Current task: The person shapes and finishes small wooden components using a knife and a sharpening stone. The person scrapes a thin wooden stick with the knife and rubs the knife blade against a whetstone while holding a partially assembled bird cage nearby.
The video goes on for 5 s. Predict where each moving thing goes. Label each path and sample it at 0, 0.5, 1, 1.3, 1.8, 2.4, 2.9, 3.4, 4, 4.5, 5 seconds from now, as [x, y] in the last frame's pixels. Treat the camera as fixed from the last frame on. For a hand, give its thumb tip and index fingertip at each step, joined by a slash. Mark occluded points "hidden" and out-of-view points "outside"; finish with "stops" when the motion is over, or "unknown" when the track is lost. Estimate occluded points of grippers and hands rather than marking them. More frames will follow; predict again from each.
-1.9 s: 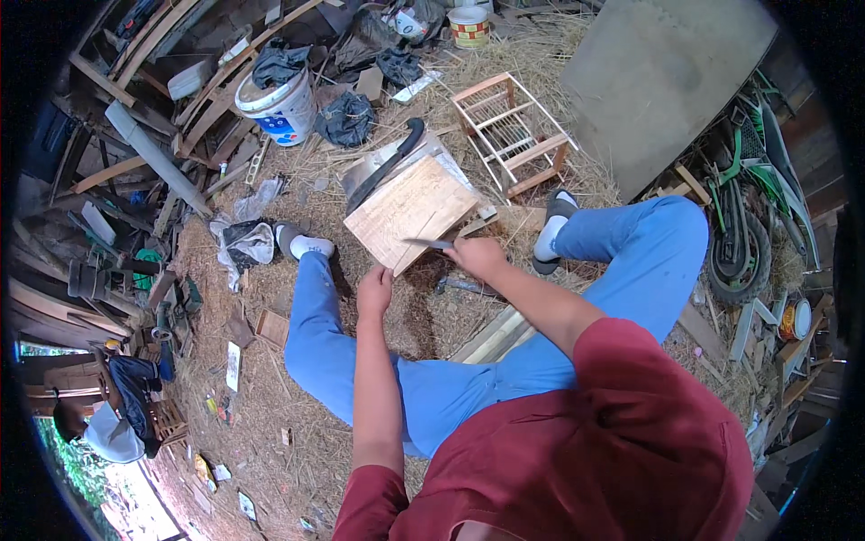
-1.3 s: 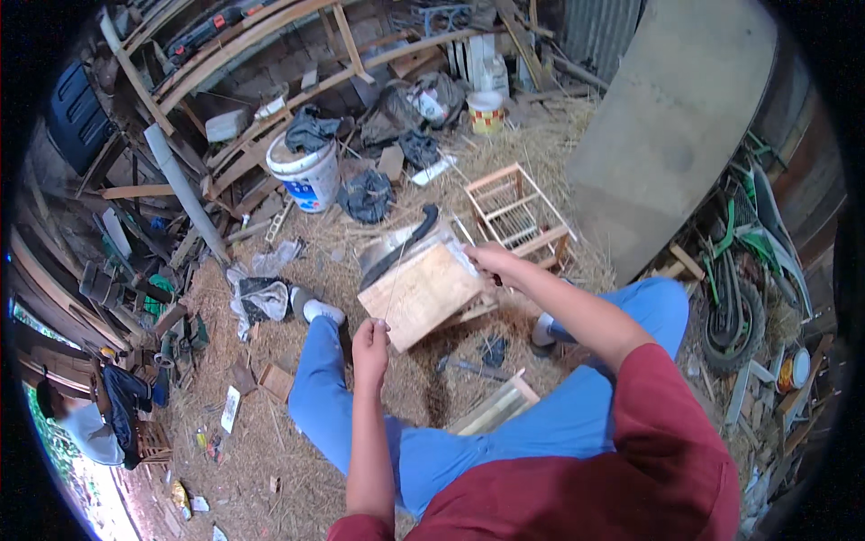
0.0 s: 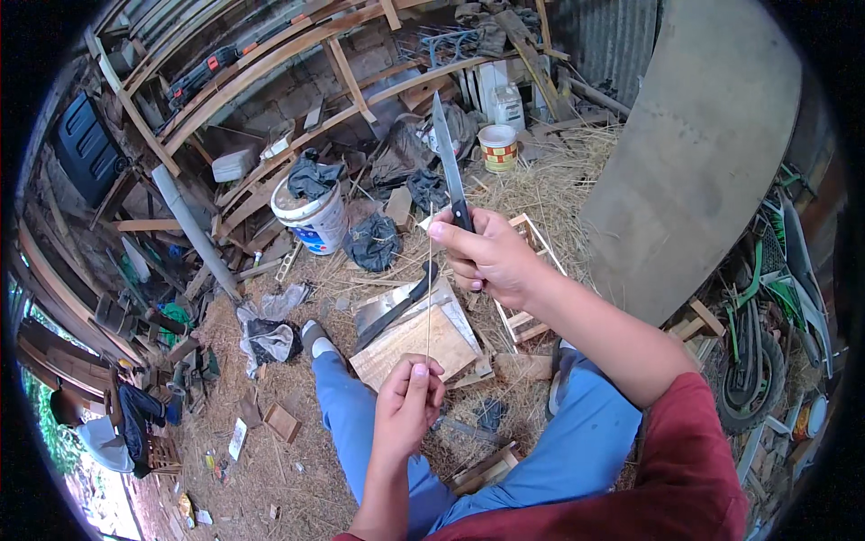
black-handled knife: [453, 179] [466, 172] [472, 166] [474, 165] [479, 164] [477, 160] [478, 154] [433, 257] [442, 230] [421, 279] [427, 240]
thin wooden stick: [430, 295] [437, 274] [439, 276] [442, 277] [445, 273] [436, 270] [452, 262] [425, 256] [420, 276] [411, 280] [403, 283]
left hand: [420, 362]/[437, 371] [434, 326]/[445, 327] [439, 343]/[443, 344] [439, 342]/[443, 342] [442, 337]/[443, 337] [435, 314]/[446, 313] [447, 293]/[458, 299] [420, 275]/[437, 278] [414, 297]/[430, 302] [408, 298]/[422, 303] [399, 300]/[415, 308]
right hand: [433, 228]/[440, 231] [445, 232]/[446, 230] [448, 241]/[445, 245] [451, 238]/[443, 244] [457, 235]/[445, 245] [468, 211]/[459, 225] [456, 213]/[454, 218] [452, 265]/[465, 260] [456, 253]/[479, 239] [440, 292]/[474, 267] [442, 268]/[476, 252]

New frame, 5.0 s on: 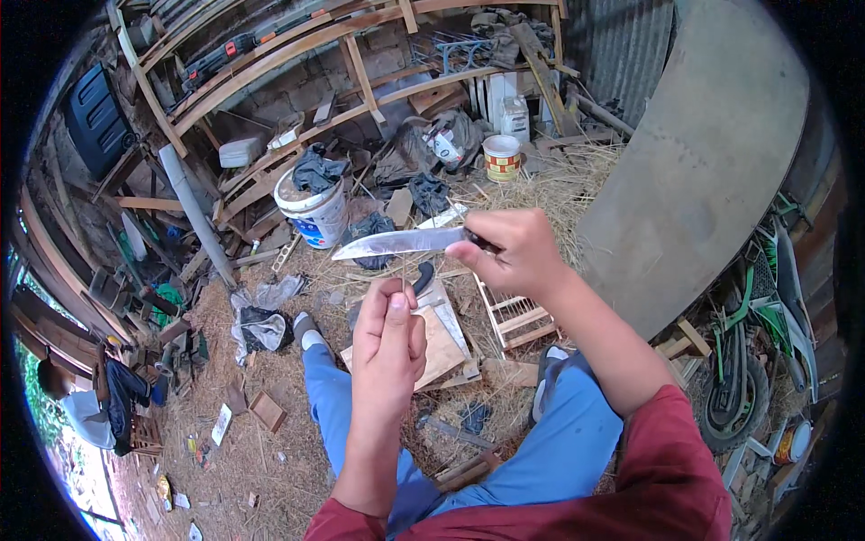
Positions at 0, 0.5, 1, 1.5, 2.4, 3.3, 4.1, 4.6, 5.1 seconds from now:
black-handled knife: [430, 239] [434, 219] [414, 261] [416, 252] [412, 267] [418, 268] [401, 286] [421, 241] [409, 262]
thin wooden stick: [404, 277] [392, 267] [395, 272] [390, 274] [395, 276] [385, 279] [389, 276] stops
right hand: [441, 266]/[474, 255] [439, 241]/[471, 241] [429, 274]/[465, 265] [425, 276]/[461, 263] [426, 278]/[457, 268] [427, 279]/[456, 270] [418, 285]/[451, 272] [428, 257]/[459, 256] [423, 266]/[455, 259]

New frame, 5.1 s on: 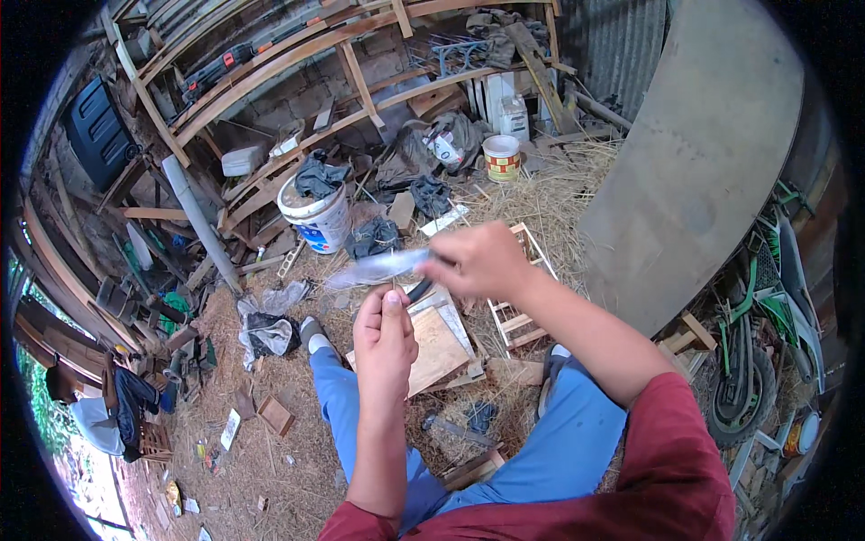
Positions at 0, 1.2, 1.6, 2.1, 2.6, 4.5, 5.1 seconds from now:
black-handled knife: [408, 261] [431, 204] [454, 213] [409, 263] [408, 268] [455, 365] [414, 399]
thin wooden stick: [393, 273] [392, 272] [385, 279] [356, 294] [353, 295] [401, 382] [412, 384]
left hand: [393, 289]/[406, 300] [392, 291]/[404, 296] [362, 286]/[363, 276] [316, 289]/[313, 280] [312, 289]/[309, 283] [379, 405]/[376, 409] [391, 405]/[388, 412]
right hand: [422, 265]/[454, 257] [439, 222]/[464, 229] [448, 220]/[462, 254] [409, 293]/[421, 305] [413, 309]/[419, 310] [464, 373]/[478, 370] [420, 408]/[435, 407]

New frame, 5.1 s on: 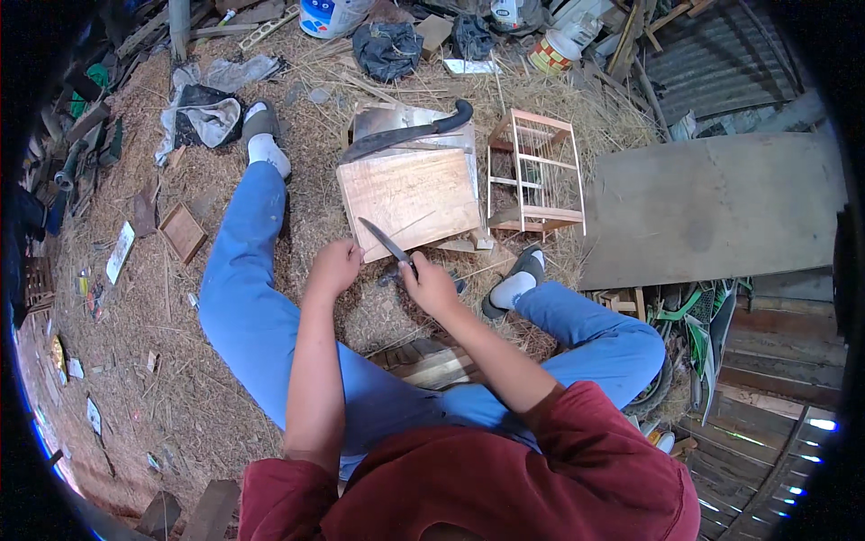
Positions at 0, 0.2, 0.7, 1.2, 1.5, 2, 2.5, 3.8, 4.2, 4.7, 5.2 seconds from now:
black-handled knife: [395, 250] [396, 249] [448, 210] [525, 186] [550, 189] [495, 194] [444, 220] [412, 240] [391, 254] [404, 248] [432, 237]
thin wooden stick: [399, 231] [404, 233] [405, 243] [446, 232] [461, 233] [429, 230] [406, 239] [400, 236] stops
left hand: [363, 250]/[354, 258] [363, 251]/[354, 258] [372, 259]/[363, 264] [409, 260]/[404, 256] [421, 262]/[417, 260] [393, 254]/[390, 251] [370, 251]/[363, 254] [359, 252]/[350, 257] stops
right hand: [403, 264]/[416, 268] [401, 265]/[413, 269] [433, 227]/[429, 240] [490, 199]/[486, 210] [513, 201]/[502, 208] [469, 206]/[466, 218] [434, 227]/[431, 239] [408, 256]/[418, 270] [406, 261]/[418, 273] [425, 251]/[430, 265] [436, 251]/[442, 266]

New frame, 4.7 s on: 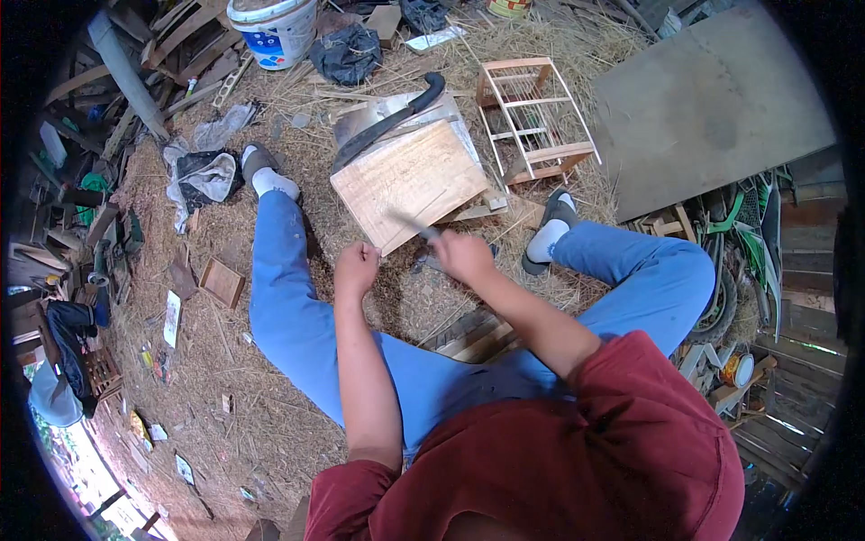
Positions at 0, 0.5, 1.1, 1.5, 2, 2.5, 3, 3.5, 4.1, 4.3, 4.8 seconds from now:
black-handled knife: [423, 230] [448, 212] [414, 232] [409, 240] [442, 215] [458, 199] [414, 234] [421, 227] [454, 207] [459, 203] [444, 212]
right hand: [443, 227]/[454, 239] [455, 224]/[467, 237] [421, 245]/[437, 252] [422, 246]/[437, 253] [443, 232]/[456, 243] [460, 217]/[470, 228] [423, 247]/[438, 253] [428, 242]/[443, 252] [454, 224]/[467, 236] [460, 221]/[471, 233] [447, 228]/[460, 241]

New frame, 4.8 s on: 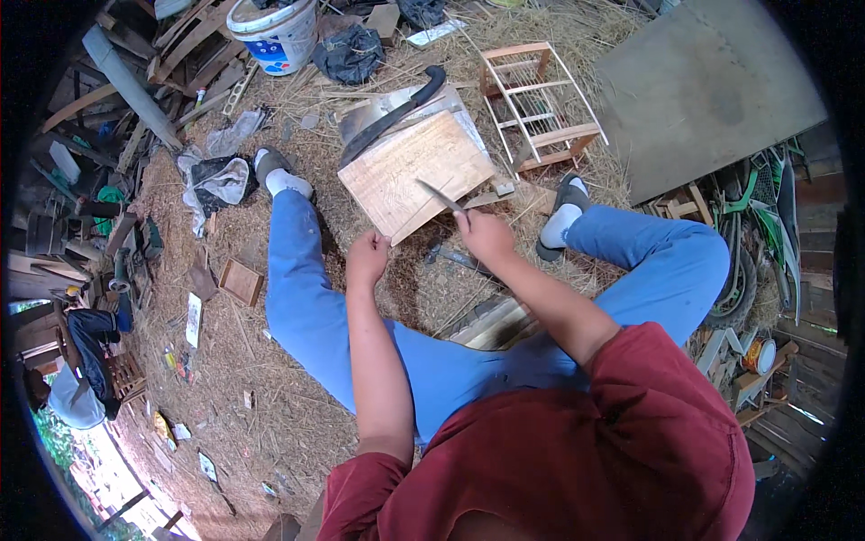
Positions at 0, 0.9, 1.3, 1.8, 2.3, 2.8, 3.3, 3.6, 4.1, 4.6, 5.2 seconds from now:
black-handled knife: [449, 203] [449, 207] [452, 194] [454, 190] [461, 186] [457, 186] [420, 216] [419, 224] [430, 207] [422, 214] [429, 210]
right hand: [452, 218]/[467, 231] [463, 212]/[477, 223] [460, 201]/[463, 209] [459, 203]/[462, 210] [463, 197]/[467, 208] [456, 200]/[460, 209] [431, 224]/[439, 233] [431, 225]/[435, 232] [433, 219]/[438, 231] [425, 231]/[430, 241] [434, 221]/[440, 231]

